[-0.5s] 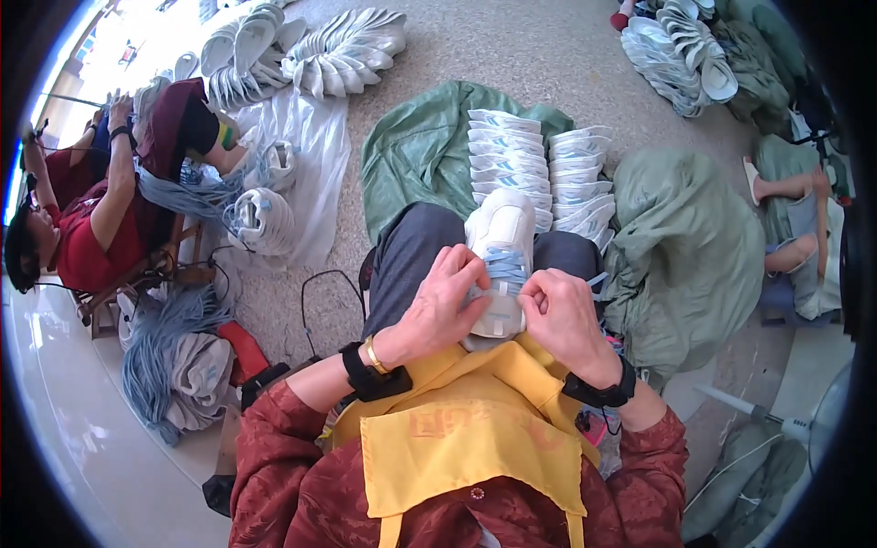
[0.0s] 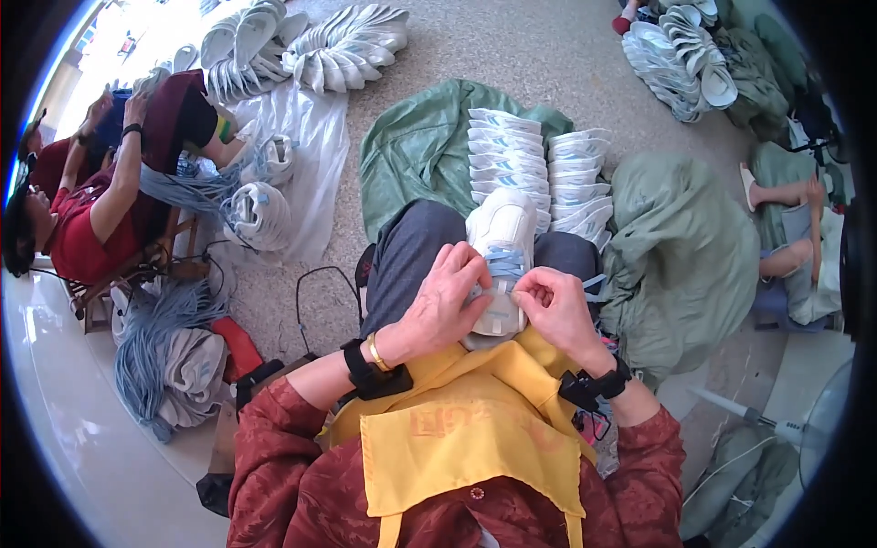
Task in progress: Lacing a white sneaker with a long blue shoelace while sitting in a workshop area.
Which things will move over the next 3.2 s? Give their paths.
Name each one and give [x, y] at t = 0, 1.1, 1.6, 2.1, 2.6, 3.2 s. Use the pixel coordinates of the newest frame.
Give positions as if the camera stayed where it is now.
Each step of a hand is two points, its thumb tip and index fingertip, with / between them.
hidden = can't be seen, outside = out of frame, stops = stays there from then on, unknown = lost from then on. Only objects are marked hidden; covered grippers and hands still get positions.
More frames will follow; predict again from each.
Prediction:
long blue shoelace: [504, 269] [502, 264] [495, 273] [498, 268] [460, 282] [474, 285]
left hand: [483, 297]/[483, 282] [483, 286]/[485, 279] [444, 278]/[441, 268] [465, 281]/[463, 275] [252, 253]/[249, 251] [390, 284]/[392, 263]
right hand: [516, 295]/[520, 295] [510, 289]/[516, 288] [522, 288]/[525, 288] [523, 288]/[527, 286] [534, 292]/[535, 284] [535, 295]/[533, 285]

